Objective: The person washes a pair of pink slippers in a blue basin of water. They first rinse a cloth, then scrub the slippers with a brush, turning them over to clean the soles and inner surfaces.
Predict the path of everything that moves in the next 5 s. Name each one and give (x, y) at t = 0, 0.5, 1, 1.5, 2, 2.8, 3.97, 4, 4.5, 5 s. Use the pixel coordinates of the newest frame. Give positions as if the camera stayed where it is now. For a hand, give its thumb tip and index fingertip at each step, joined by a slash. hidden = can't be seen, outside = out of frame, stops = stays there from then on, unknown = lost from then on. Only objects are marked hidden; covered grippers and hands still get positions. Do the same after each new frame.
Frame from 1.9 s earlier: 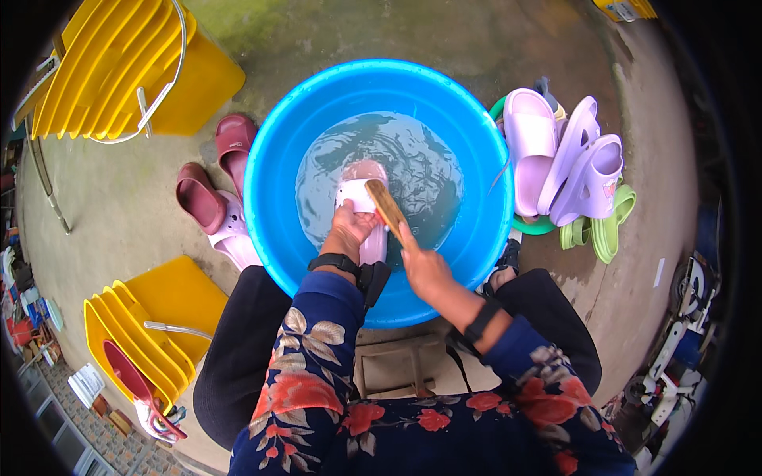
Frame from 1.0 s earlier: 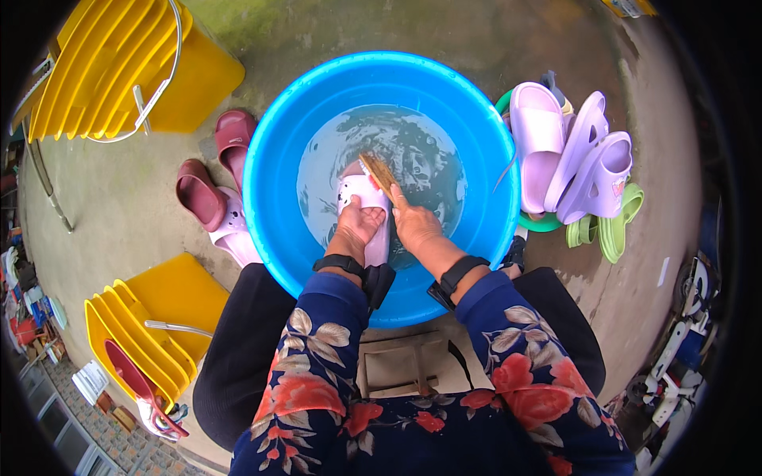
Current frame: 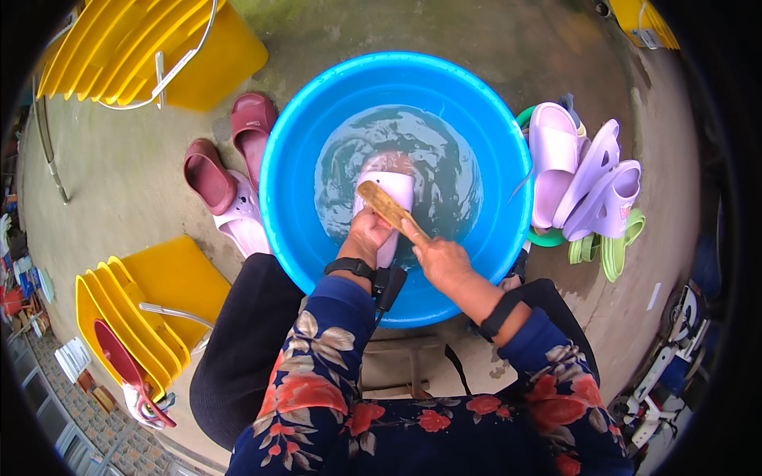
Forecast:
pink slipper: (383, 206) (388, 222) (393, 223) (401, 225) (401, 228) (375, 217) (391, 206) (390, 206) (386, 200) (374, 209)
wooden scrub brush: (391, 211) (407, 195) (403, 193) (397, 206) (407, 223) (407, 181) (404, 223) (402, 216) (412, 233) (376, 163)
left hand: (372, 198)/(387, 194) (376, 203)/(399, 198) (367, 205)/(401, 199) (350, 205)/(398, 208) (352, 203)/(401, 210) (363, 184)/(390, 198) (373, 187)/(385, 183) (370, 189)/(383, 185) (371, 188)/(379, 185) (354, 193)/(358, 192)
right hand: (409, 240)/(397, 210) (428, 226)/(421, 199) (421, 230)/(412, 202) (422, 241)/(410, 216) (425, 248)/(415, 223) (419, 209)/(416, 185) (420, 265)/(420, 232) (417, 259)/(415, 226) (432, 276)/(430, 242) (396, 198)/(393, 170)

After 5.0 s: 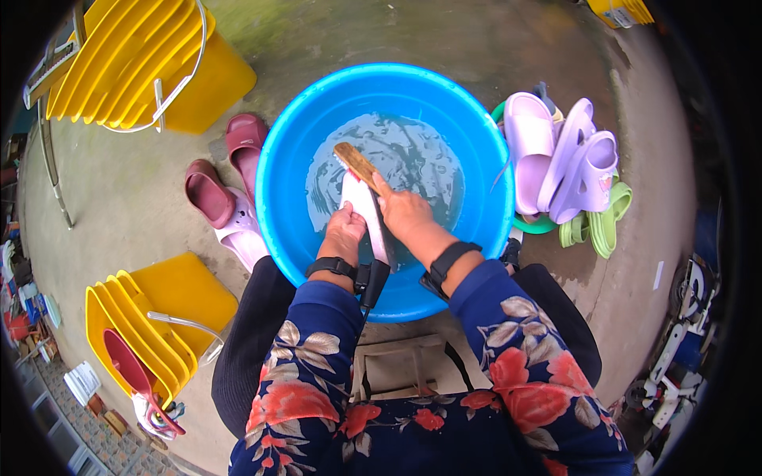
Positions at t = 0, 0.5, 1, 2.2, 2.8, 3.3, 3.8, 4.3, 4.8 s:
pink slipper: (366, 214) (368, 215) (370, 216) (383, 207) (390, 214) (380, 207) (410, 213) (394, 218) (390, 224)
wooden scrub brush: (362, 169) (389, 214) (386, 162) (419, 230) (427, 228) (396, 160) (440, 136) (406, 135) (400, 181)
left hand: (346, 200)/(350, 199) (353, 213)/(352, 210) (347, 213)/(354, 210) (382, 205)/(389, 208) (394, 206)/(401, 213) (379, 202)/(385, 205) (400, 211)/(398, 222) (397, 208)/(367, 213) (393, 212)/(362, 216)
right hand: (384, 200)/(379, 174) (412, 249)/(406, 218) (398, 183)/(395, 161) (443, 276)/(438, 243) (445, 267)/(437, 235) (410, 204)/(421, 171) (458, 207)/(469, 157) (434, 179)/(427, 142) (429, 223)/(422, 197)

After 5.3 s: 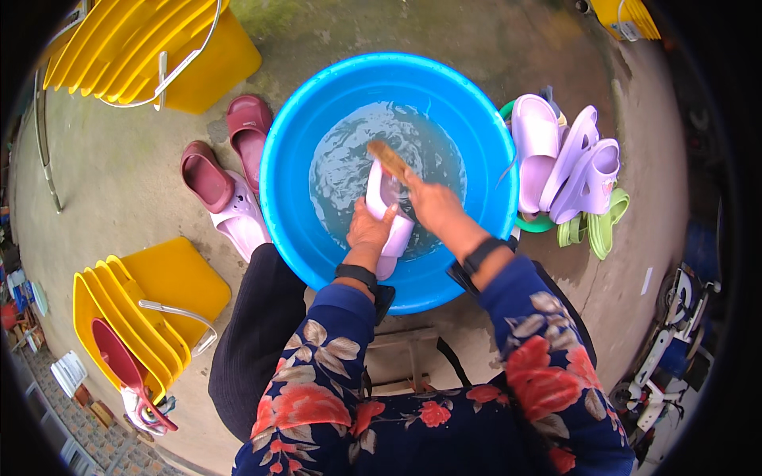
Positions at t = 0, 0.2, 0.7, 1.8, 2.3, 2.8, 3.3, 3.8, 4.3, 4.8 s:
pink slipper: (389, 215) (389, 217) (391, 217) (394, 220) (388, 220) (381, 202) (388, 185) (395, 205) (397, 202) (370, 200)
wooden scrub brush: (394, 167) (388, 187) (387, 167) (394, 177) (404, 168) (417, 165) (433, 155) (415, 222) (417, 215) (405, 169)
left hand: (394, 207)/(362, 204) (392, 209)/(360, 203) (394, 210)/(363, 203) (392, 210)/(366, 204) (377, 213)/(362, 207) (374, 205)/(362, 189) (392, 185)/(379, 166) (395, 209)/(372, 189) (402, 203)/(379, 185) (367, 203)/(354, 194)
right hand: (413, 200)/(409, 177) (415, 210)/(408, 190) (409, 201)/(400, 181) (414, 205)/(408, 186) (418, 195)/(417, 178) (434, 198)/(432, 183) (442, 194)/(446, 167) (431, 275)/(434, 238) (430, 255)/(434, 219) (416, 189)/(415, 172)

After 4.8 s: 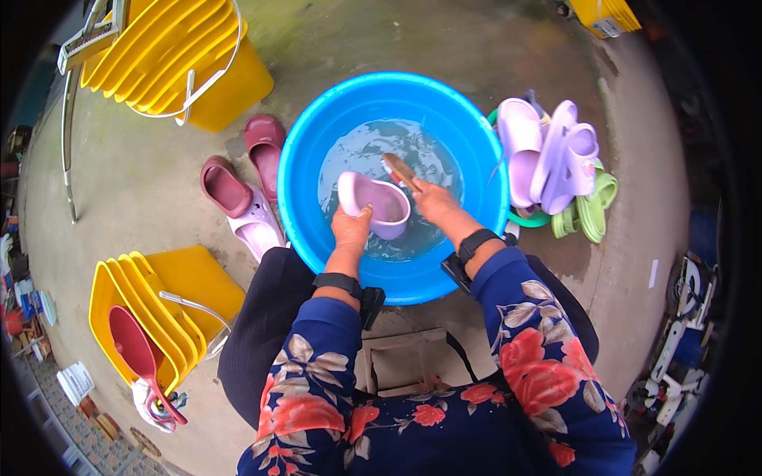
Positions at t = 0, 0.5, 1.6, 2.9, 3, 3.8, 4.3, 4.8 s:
pink slipper: (375, 203) (387, 201) (387, 204) (389, 193) (385, 192) (381, 186) (398, 194) (405, 199)
wooden scrub brush: (405, 175) (386, 199) (406, 180) (396, 204) (397, 229) (395, 220) (403, 203) (423, 193)
left hand: (373, 206)/(361, 199) (378, 202)/(371, 196) (345, 196)/(359, 207) (376, 217)/(389, 215) (374, 218)/(387, 216) (378, 215)/(385, 214) (394, 217)/(398, 219) (397, 221)/(400, 222)
right hand: (416, 192)/(415, 177) (414, 234)/(407, 209) (421, 214)/(422, 193) (410, 230)/(410, 211) (410, 247)/(410, 227) (409, 239)/(407, 215) (416, 226)/(414, 207) (426, 216)/(427, 195)

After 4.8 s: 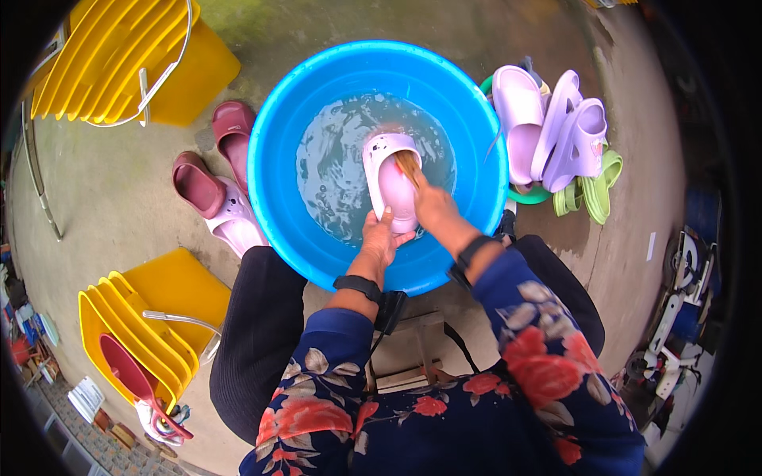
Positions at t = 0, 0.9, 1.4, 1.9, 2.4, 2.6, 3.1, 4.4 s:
pink slipper: (393, 180) (366, 160) (363, 160) (356, 159) (351, 159) (356, 161) (377, 157) (379, 180)
wooden scrub brush: (412, 173) (387, 197) (381, 199) (401, 182) (405, 207) (387, 186) (423, 204) (427, 146)
left hand: (385, 205)/(389, 204) (364, 195)/(373, 192) (358, 192)/(370, 189) (353, 194)/(356, 193) (353, 196)/(356, 194) (363, 195)/(365, 194) (375, 207)/(357, 200) (353, 224)/(337, 200)
right hand: (416, 198)/(416, 175) (407, 240)/(404, 209) (402, 241)/(397, 211) (425, 217)/(422, 193) (420, 241)/(417, 216) (404, 230)/(403, 203) (440, 233)/(440, 206) (431, 171)/(443, 156)

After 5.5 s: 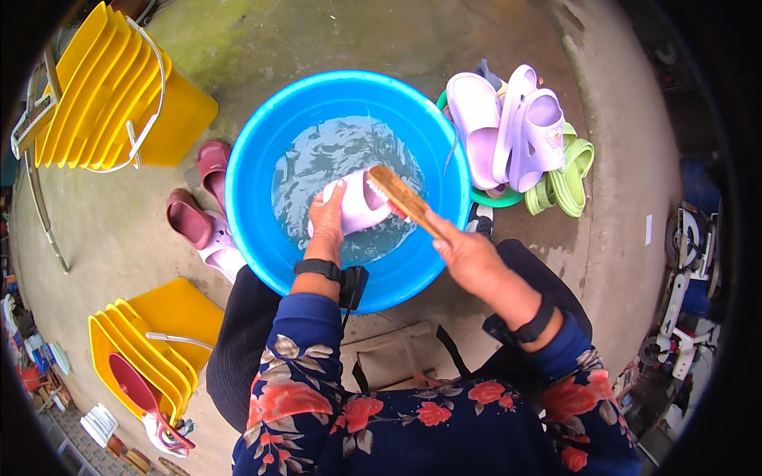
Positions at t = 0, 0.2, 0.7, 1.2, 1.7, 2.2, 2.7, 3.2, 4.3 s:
pink slipper: (354, 202) (347, 216) (344, 211) (335, 214) (358, 230) (358, 226) (352, 228) (356, 232) (343, 232)
wooden scrub brush: (405, 201) (378, 190) (368, 169) (347, 198) (348, 178) (391, 202) (351, 220) (347, 212) (334, 216)
left hand: (339, 182)/(338, 185) (331, 196)/(330, 195) (319, 195)/(323, 197) (311, 198)/(327, 190) (345, 214)/(358, 206) (328, 213)/(359, 219) (344, 244)/(337, 240) (350, 252)/(344, 254) (338, 249)/(337, 251)
right hand: (436, 235)/(433, 205) (406, 232)/(400, 203) (387, 193)/(384, 177) (381, 230)/(374, 205) (367, 204)/(365, 182) (380, 226)/(399, 203) (379, 248)/(371, 230) (373, 232)/(359, 216) (354, 245)/(339, 227)

